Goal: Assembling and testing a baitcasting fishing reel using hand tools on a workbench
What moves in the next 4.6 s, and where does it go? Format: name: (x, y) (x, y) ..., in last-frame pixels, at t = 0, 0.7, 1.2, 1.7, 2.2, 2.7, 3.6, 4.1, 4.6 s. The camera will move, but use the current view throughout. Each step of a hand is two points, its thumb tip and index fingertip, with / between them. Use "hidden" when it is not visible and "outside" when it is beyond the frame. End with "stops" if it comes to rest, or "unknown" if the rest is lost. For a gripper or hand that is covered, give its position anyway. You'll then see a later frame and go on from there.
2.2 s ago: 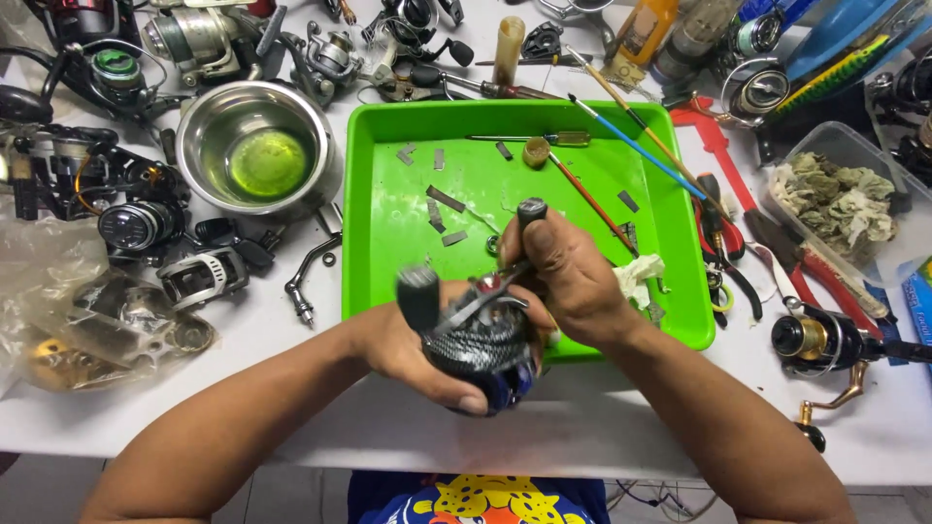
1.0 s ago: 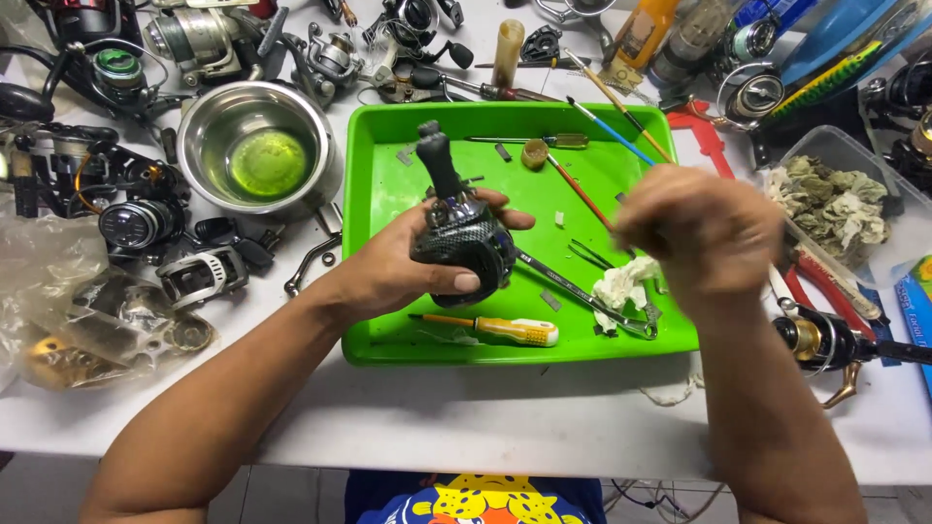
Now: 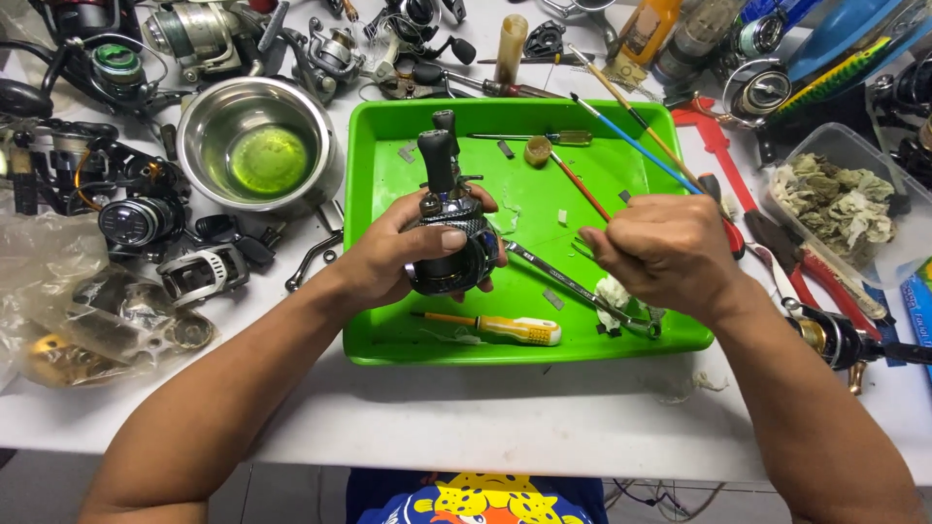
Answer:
black baitcasting reel: (451, 242) (436, 230) (429, 223) (435, 234) (423, 233) (410, 213) (467, 249) (464, 233) (549, 227)
left hand: (457, 243)/(494, 212) (443, 225)/(474, 199) (438, 212)/(465, 189) (446, 238)/(480, 203) (434, 228)/(460, 200) (413, 207)/(445, 178) (486, 294)/(483, 210) (483, 253)/(468, 179) (506, 258)/(502, 223)
right hand: (588, 229)/(641, 269) (759, 148)/(792, 215) (639, 230)/(629, 226) (611, 220)/(671, 258) (711, 167)/(753, 223) (700, 180)/(707, 210) (582, 237)/(564, 205) (550, 244)/(552, 225) (567, 211)/(543, 181)

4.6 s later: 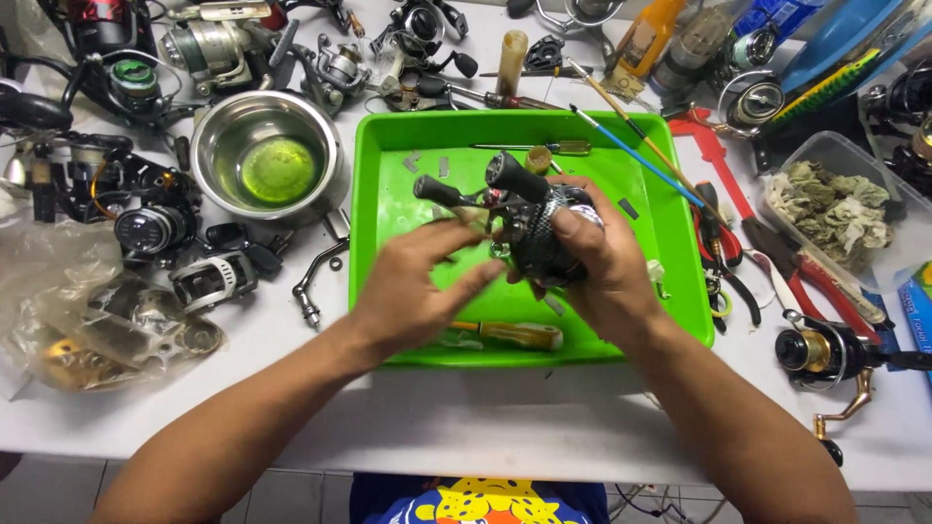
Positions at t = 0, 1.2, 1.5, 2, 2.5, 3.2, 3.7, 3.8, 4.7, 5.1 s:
black baitcasting reel: (545, 233) (526, 242) (526, 243) (516, 256) (518, 259) (519, 249) (539, 214) (497, 245) (443, 247) (450, 252)
left hand: (502, 264)/(500, 230) (472, 261)/(469, 252) (476, 272)/(477, 223) (478, 293)/(464, 260) (482, 288)/(443, 274) (470, 275)/(447, 255) (522, 287)/(489, 214) (505, 285)/(483, 191) (456, 264)/(479, 210) (465, 268)/(484, 220)
right hand: (561, 218)/(538, 189) (542, 247)/(522, 186) (543, 242)/(521, 193) (531, 250)/(507, 211) (538, 252)/(514, 218) (535, 247)/(523, 201) (557, 233)/(561, 168) (516, 262)/(531, 183) (549, 308)/(556, 270) (702, 165)/(659, 236)

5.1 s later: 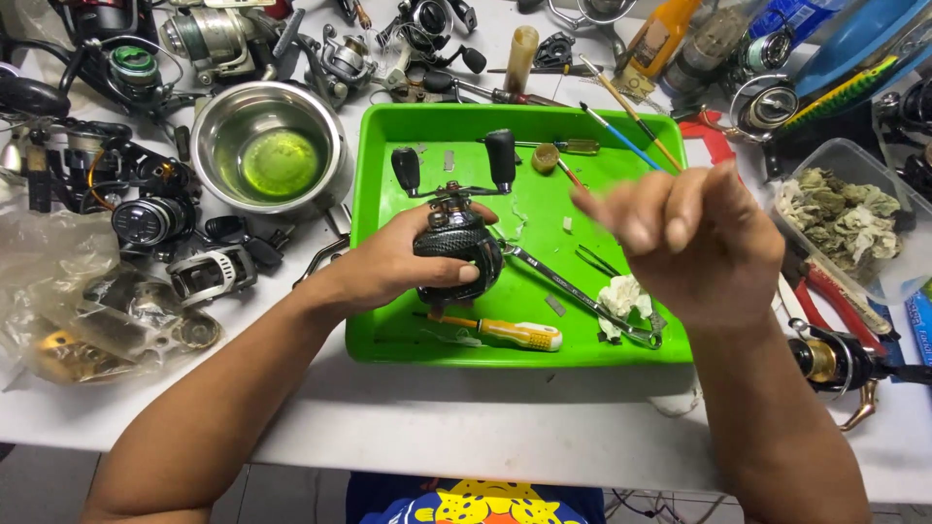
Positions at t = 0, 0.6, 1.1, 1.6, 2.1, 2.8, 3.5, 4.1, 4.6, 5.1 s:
black baitcasting reel: (456, 253) (451, 244) (451, 239) (449, 241) (436, 235) (447, 241) (407, 210) (401, 218) (410, 227) (402, 227)
left hand: (472, 271)/(491, 222) (468, 265)/(485, 211) (467, 267)/(486, 203) (464, 260)/(485, 201) (452, 261)/(469, 207) (454, 256)/(485, 202) (421, 224)/(443, 177) (409, 248)/(435, 186) (420, 257)/(444, 198) (410, 256)/(435, 199)
right hand: (724, 175)/(677, 247) (536, 259)/(602, 278) (564, 230)/(631, 267) (589, 214)/(653, 260) (633, 194)/(704, 240) (688, 206)/(638, 211) outside/(923, 157) (670, 209)/(733, 239) (716, 176)/(771, 230) (746, 165)/(809, 221)

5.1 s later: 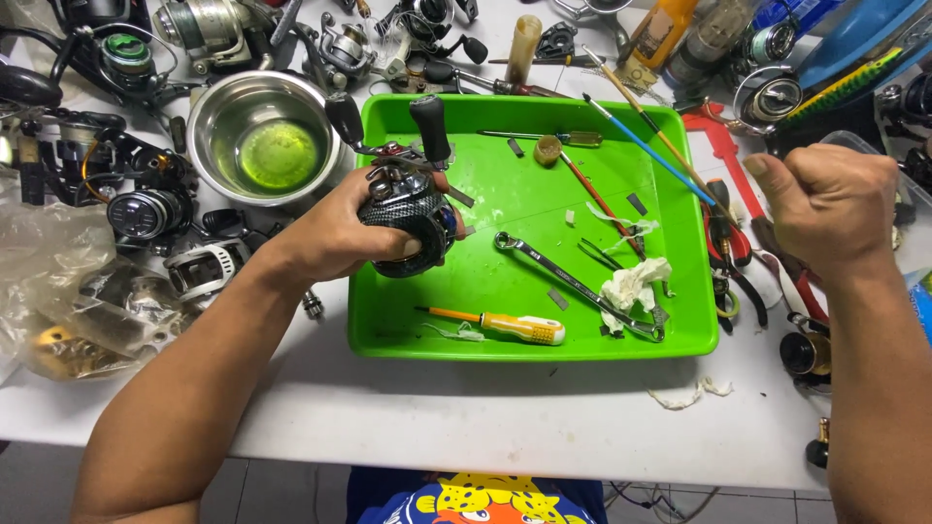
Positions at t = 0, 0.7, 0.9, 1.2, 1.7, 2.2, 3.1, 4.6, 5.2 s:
black baitcasting reel: (406, 218) (384, 211) (378, 209) (368, 206) (292, 152) (465, 257) (463, 211) (468, 239) (465, 236)
left hand: (415, 247)/(440, 189) (388, 243)/(420, 178) (381, 244)/(416, 176) (378, 239)/(408, 178) (293, 179)/(319, 99) (459, 300)/(516, 223) (474, 241)/(483, 156) (458, 267)/(496, 182) (464, 270)/(495, 179)
right hand: (752, 155)/(815, 211) (794, 139)/(852, 209) (805, 139)/(854, 211) (835, 137)/(876, 203) (725, 174)/(700, 170) (561, 221)/(532, 220) (529, 234)/(529, 191) (602, 196)/(615, 195) (639, 186)/(662, 157)

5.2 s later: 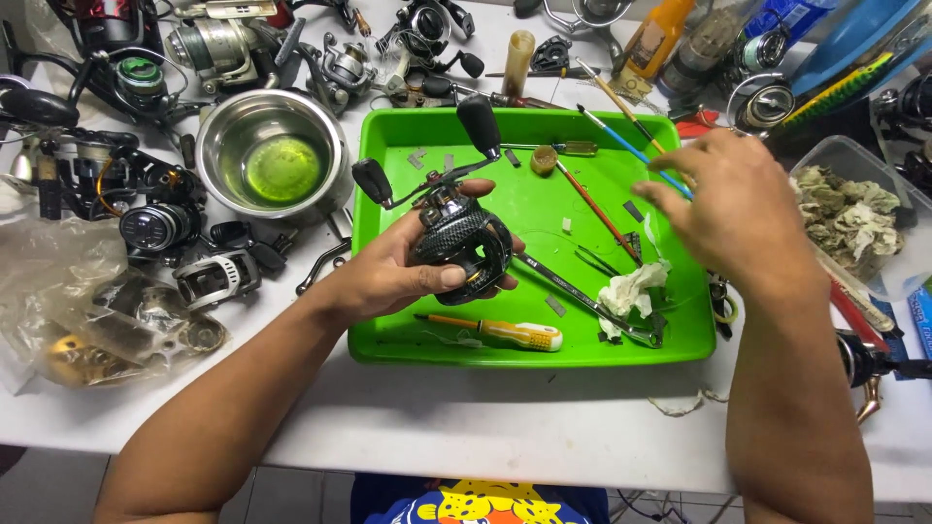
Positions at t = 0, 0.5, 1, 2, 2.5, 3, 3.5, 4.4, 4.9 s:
black baitcasting reel: (460, 245) (456, 232) (499, 259) (566, 219) (523, 253) (542, 236) (535, 249) (536, 251) (537, 241)
left hand: (459, 277)/(490, 189) (460, 268)/(466, 177) (513, 307)/(481, 181) (494, 272)/(491, 242) (461, 231)/(485, 231) (506, 290)/(490, 227) (500, 282)/(495, 281) (507, 292)/(485, 292) (493, 258)/(491, 290)
right hand: (634, 194)/(657, 165) (519, 246)/(514, 290) (557, 225)/(493, 200) (616, 172)/(559, 161) (550, 222)/(502, 209) (577, 199)/(531, 184) (566, 207)/(523, 199) (570, 207)/(530, 208) (575, 207)/(537, 198)

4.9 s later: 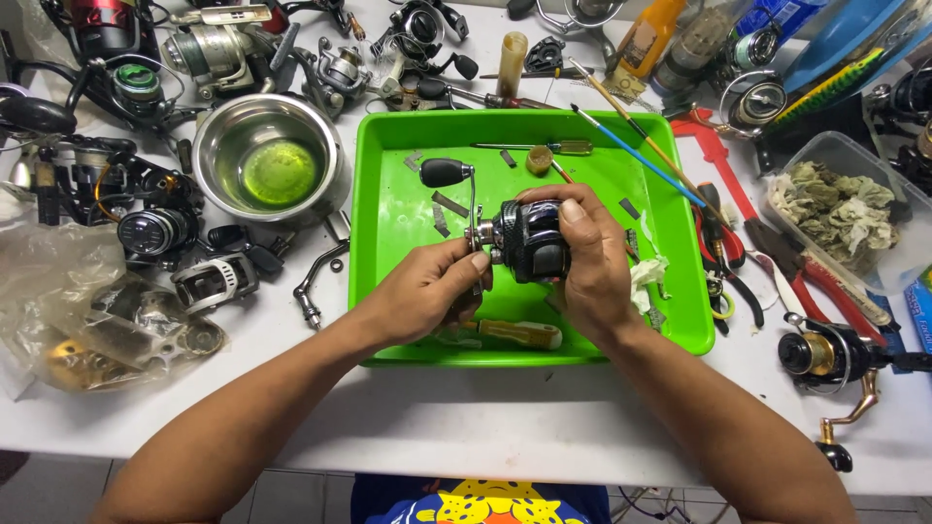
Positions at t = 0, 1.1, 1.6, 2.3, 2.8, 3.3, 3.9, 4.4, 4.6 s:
left hand: (485, 258)/(484, 290) (477, 240)/(484, 280) (477, 260)/(493, 243) (480, 246)/(499, 200) (481, 258)/(490, 184) (465, 255)/(457, 233) (459, 217)/(449, 208) (456, 271)/(462, 246) (439, 195)/(438, 177)
right hand: (565, 206)/(528, 197) (548, 213)/(509, 205) (551, 211)/(515, 202) (553, 210)/(515, 202) (552, 210)/(513, 196) (554, 199)/(512, 182) (555, 208)/(508, 190) (564, 201)/(521, 179) (552, 211)/(508, 186)

